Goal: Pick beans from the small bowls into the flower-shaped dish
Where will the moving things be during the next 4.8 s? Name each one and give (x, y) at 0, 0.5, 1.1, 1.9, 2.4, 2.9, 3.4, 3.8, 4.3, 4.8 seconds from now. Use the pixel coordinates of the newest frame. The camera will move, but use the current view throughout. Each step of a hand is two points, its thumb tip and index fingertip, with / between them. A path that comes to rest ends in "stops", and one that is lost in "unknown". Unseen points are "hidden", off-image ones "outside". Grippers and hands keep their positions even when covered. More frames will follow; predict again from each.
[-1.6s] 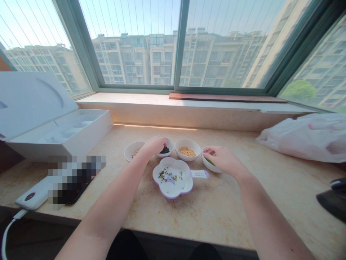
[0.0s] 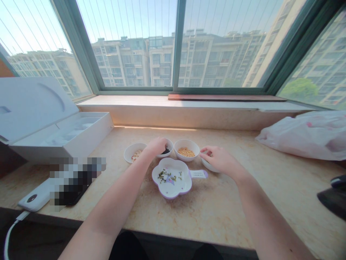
left hand: (162, 149)/(164, 151) (161, 150)/(163, 152) (162, 150)/(162, 153) (164, 150)/(166, 149) (166, 142)/(167, 145) (176, 148)/(172, 150) (189, 159)/(186, 160) (178, 149)/(181, 149) (169, 168)/(175, 169) (180, 179)/(182, 177)
right hand: (201, 154)/(200, 154) (201, 155)/(200, 155) (201, 155)/(200, 155) (200, 155)/(199, 155) (200, 153)/(199, 153) (198, 150)/(196, 150) (183, 159)/(182, 157) (193, 150)/(192, 156) (195, 145)/(200, 153) (211, 150)/(212, 152)

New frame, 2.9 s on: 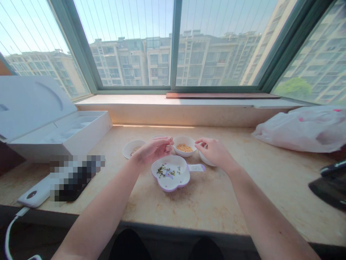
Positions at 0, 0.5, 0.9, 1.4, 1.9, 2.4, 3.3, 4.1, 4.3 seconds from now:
left hand: (174, 142)/(170, 144) (187, 152)/(184, 154) (176, 143)/(179, 144) (168, 163)/(174, 164) (178, 173)/(181, 171) (180, 167)/(179, 170) (185, 151)/(181, 153) (179, 161)/(180, 164) unknown
right hand: (196, 145)/(194, 146) (180, 152)/(180, 151) (190, 142)/(189, 149) (192, 140)/(197, 147) (208, 145)/(209, 147) (212, 143)/(211, 149) (183, 152)/(180, 148) (205, 139)/(205, 141) (209, 143)/(210, 144)

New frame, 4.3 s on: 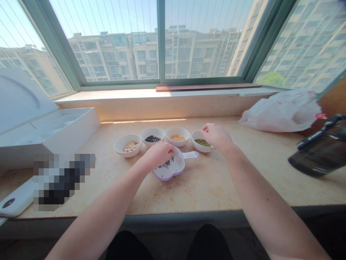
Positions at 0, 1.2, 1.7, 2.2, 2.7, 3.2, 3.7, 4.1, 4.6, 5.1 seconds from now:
right hand: (201, 131)/(202, 133) (181, 131)/(180, 134) (173, 141)/(173, 139) (182, 133)/(181, 135) (202, 132)/(200, 133) (196, 133)/(197, 132) (186, 132)/(186, 133) (174, 145)/(174, 142) (175, 141)/(176, 143) (199, 132)/(197, 134)

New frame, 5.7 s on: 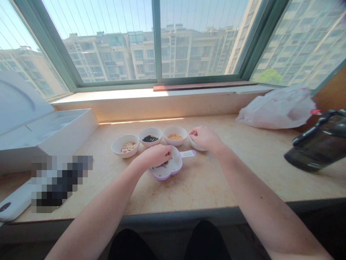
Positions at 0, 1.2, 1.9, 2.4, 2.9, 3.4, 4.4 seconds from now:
left hand: (170, 156)/(168, 161) (174, 137)/(172, 141) (170, 148)/(171, 152) (173, 160)/(172, 162) (174, 156)/(172, 159) (172, 131)/(164, 137) (169, 133)/(166, 135)
right hand: (192, 136)/(190, 136) (172, 141)/(171, 137) (189, 123)/(188, 126) (195, 132)/(196, 133) (192, 133)/(192, 134) (177, 131)/(175, 130) (194, 130)/(191, 131)

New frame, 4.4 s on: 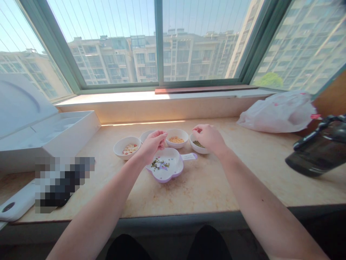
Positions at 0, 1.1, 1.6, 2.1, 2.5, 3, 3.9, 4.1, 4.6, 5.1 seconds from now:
left hand: (170, 135)/(167, 137) (169, 139)/(169, 142) (171, 145)/(172, 149) (172, 147)/(170, 150) (169, 144)/(170, 147) (169, 144)/(171, 146) (170, 163)/(170, 165) (169, 163)/(169, 165) (167, 161)/(168, 163) (170, 154)/(168, 158)
right hand: (195, 133)/(192, 134) (170, 164)/(173, 157) (174, 164)/(172, 158) (177, 159)/(173, 159) (257, 163)/(264, 165) unknown

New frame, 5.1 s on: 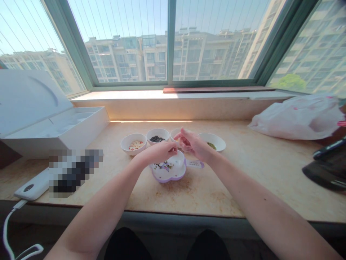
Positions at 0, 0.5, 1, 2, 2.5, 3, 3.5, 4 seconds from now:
left hand: (176, 153)/(173, 157) (176, 134)/(171, 138) (177, 140)/(175, 143) (175, 165)/(171, 168) (170, 169)/(171, 166) unknown
right hand: (181, 128)/(175, 140) (173, 139)/(172, 134) (177, 133)/(179, 135) (203, 136)/(205, 137) (180, 154)/(181, 151) (184, 153)/(180, 153) (181, 151)/(180, 154) (180, 145)/(179, 146)

